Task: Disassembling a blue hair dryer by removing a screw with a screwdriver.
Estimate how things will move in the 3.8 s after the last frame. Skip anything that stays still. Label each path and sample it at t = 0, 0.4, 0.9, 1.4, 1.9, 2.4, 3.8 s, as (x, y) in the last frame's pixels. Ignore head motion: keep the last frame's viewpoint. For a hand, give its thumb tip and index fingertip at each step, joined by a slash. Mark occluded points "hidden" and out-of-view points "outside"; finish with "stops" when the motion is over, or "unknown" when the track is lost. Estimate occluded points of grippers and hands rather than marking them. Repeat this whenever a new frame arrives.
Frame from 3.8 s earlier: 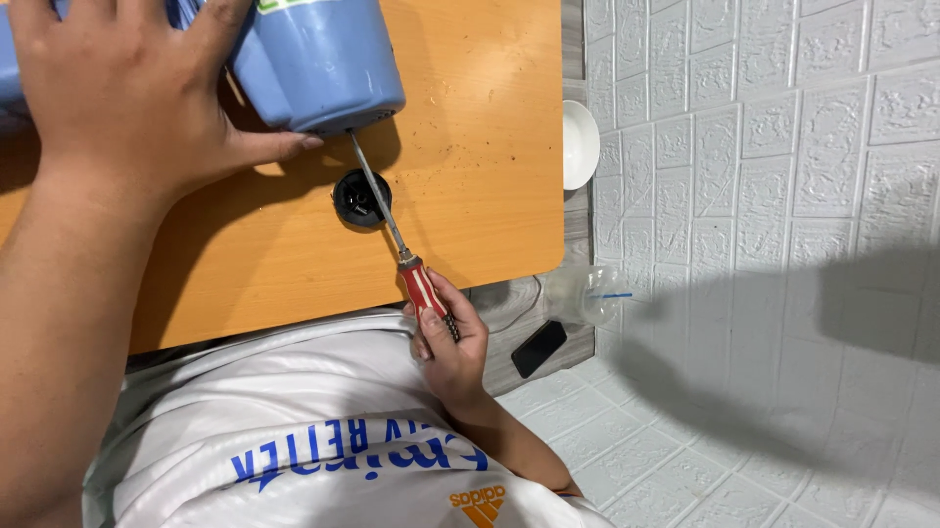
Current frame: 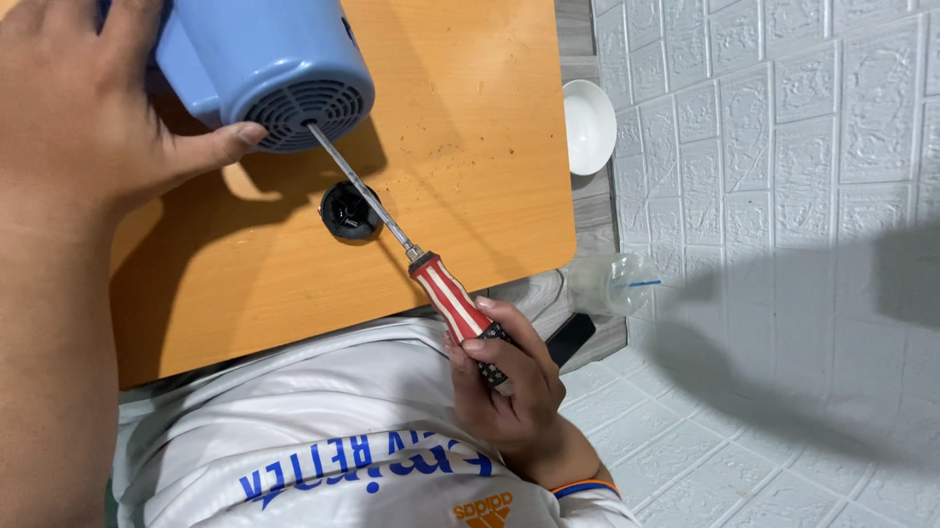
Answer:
blue hair dryer body: (257, 51) (239, 18) (236, 10) (260, 33) (265, 35) stops
stars-and-stripes screwdriver: (423, 264) (424, 264) (383, 279) (427, 265) (384, 279) (391, 278) (397, 275)
left hand: (269, 122)/outside (267, 128)/outside (266, 122)/outside (285, 160)/outside (295, 162)/outside stops
right hand: (457, 351)/(479, 343) (443, 342)/(462, 343) (382, 383)/(387, 360) (458, 331)/(471, 292) (405, 338)/(397, 295) (428, 320)/(389, 298) (425, 324)/(413, 295)

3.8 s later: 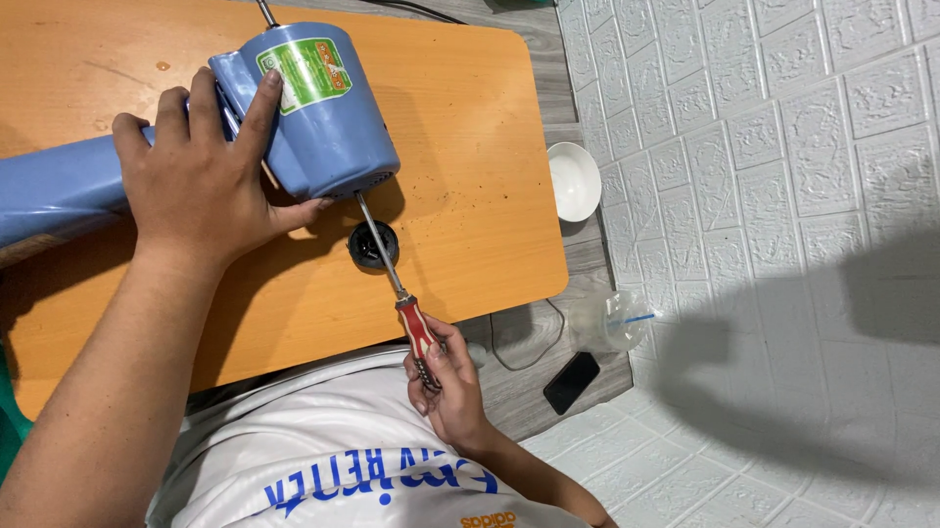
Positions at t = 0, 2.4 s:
stars-and-stripes screwdriver: (407, 304) (451, 303)
left hand: (325, 205)/(272, 75) (270, 150)/(235, 93)
right hand: (432, 347)/(421, 323) (493, 358)/(521, 350)

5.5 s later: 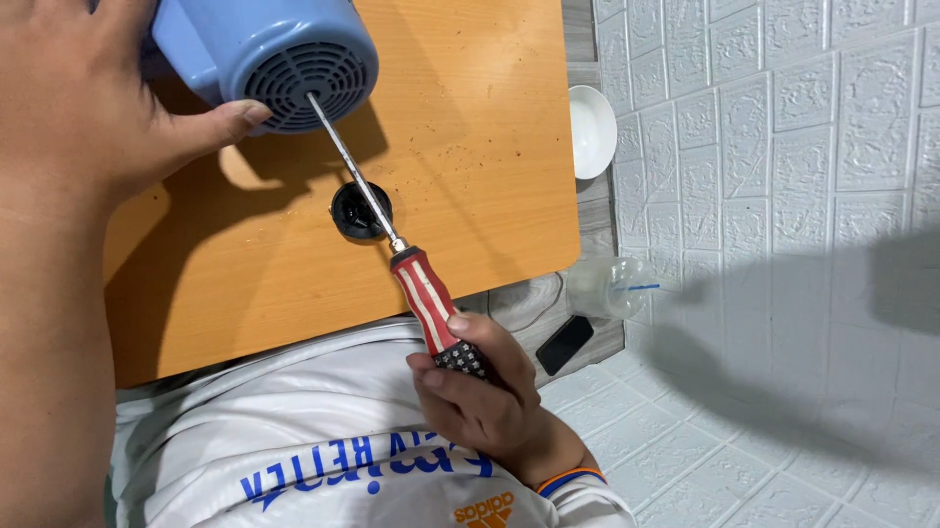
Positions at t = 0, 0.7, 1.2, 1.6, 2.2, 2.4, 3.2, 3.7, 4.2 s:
blue hair dryer body: hidden (266, 36) (264, 23) (257, 22) (254, 16) (252, 15) (246, 11) stops
stars-and-stripes screwdriver: (407, 258) (405, 250) (419, 243) (431, 244) (417, 253) (407, 257) (417, 248) (421, 241) (424, 233)
right hand: (421, 369)/(440, 373) (441, 369)/(432, 399) (451, 336)/(452, 364) (460, 316)/(469, 352) (463, 347)/(465, 345) (455, 367)/(452, 354) (458, 368)/(457, 334) (449, 330)/(449, 332) (466, 336)/(512, 350)

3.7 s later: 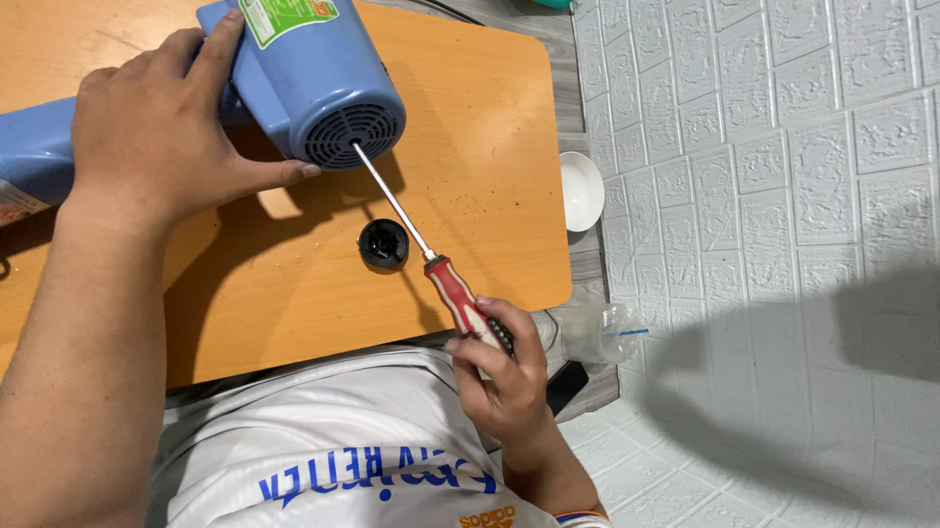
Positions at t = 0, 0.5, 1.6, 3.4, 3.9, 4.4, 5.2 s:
right hand: (455, 345)/(456, 344) (472, 347)/(511, 357) (457, 342)/(492, 346) (454, 351)/(486, 360) (460, 353)/(493, 358) (457, 349)/(492, 352) (453, 346)/(486, 349)

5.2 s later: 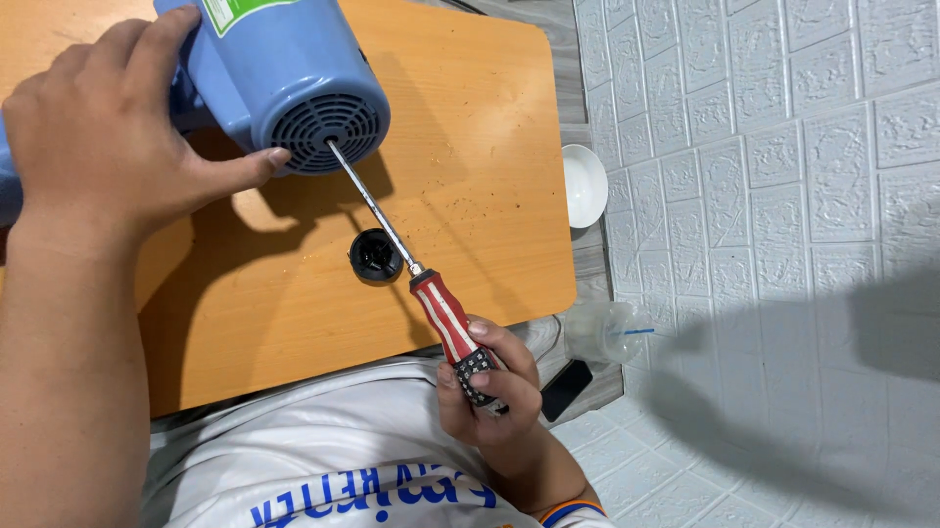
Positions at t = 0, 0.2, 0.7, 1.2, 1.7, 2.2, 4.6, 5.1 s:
stars-and-stripes screwdriver: (423, 280) (431, 270) (404, 270) (428, 257) (418, 265) (414, 258) (392, 257) (410, 234)
right hand: (450, 372)/(486, 377) (465, 360)/(503, 364) (421, 378)/(436, 373) (457, 341)/(493, 344) (435, 351)/(473, 344) (441, 351)/(454, 358) (410, 374)/(410, 382) (409, 410)/(494, 292)

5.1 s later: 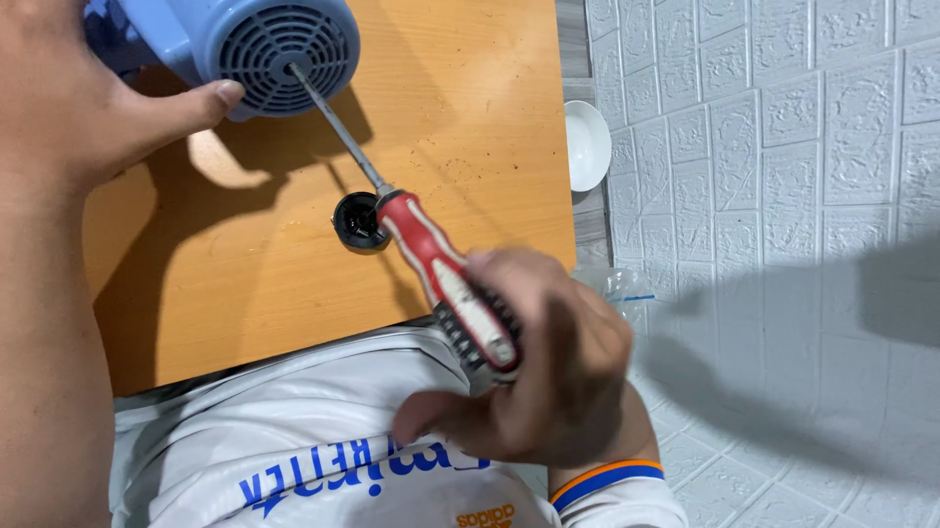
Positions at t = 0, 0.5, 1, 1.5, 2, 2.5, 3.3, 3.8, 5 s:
blue hair dryer body: hidden (244, 23) (238, 18) (243, 15) (239, 10) (237, 6) (232, 9) (234, 9) (232, 50)
stars-and-stripes screwdriver: (394, 204) (380, 203) (429, 206) (405, 227) (399, 230) (406, 228) (425, 222) (419, 223) (432, 230)
right hand: (396, 398)/(489, 268) (421, 347)/(414, 308) (515, 328)/(561, 295) (436, 349)/(450, 360) (442, 343)/(434, 363) (445, 341)/(427, 346) (473, 306)/(493, 302) (465, 310)/(491, 320) (505, 320)/(534, 320)

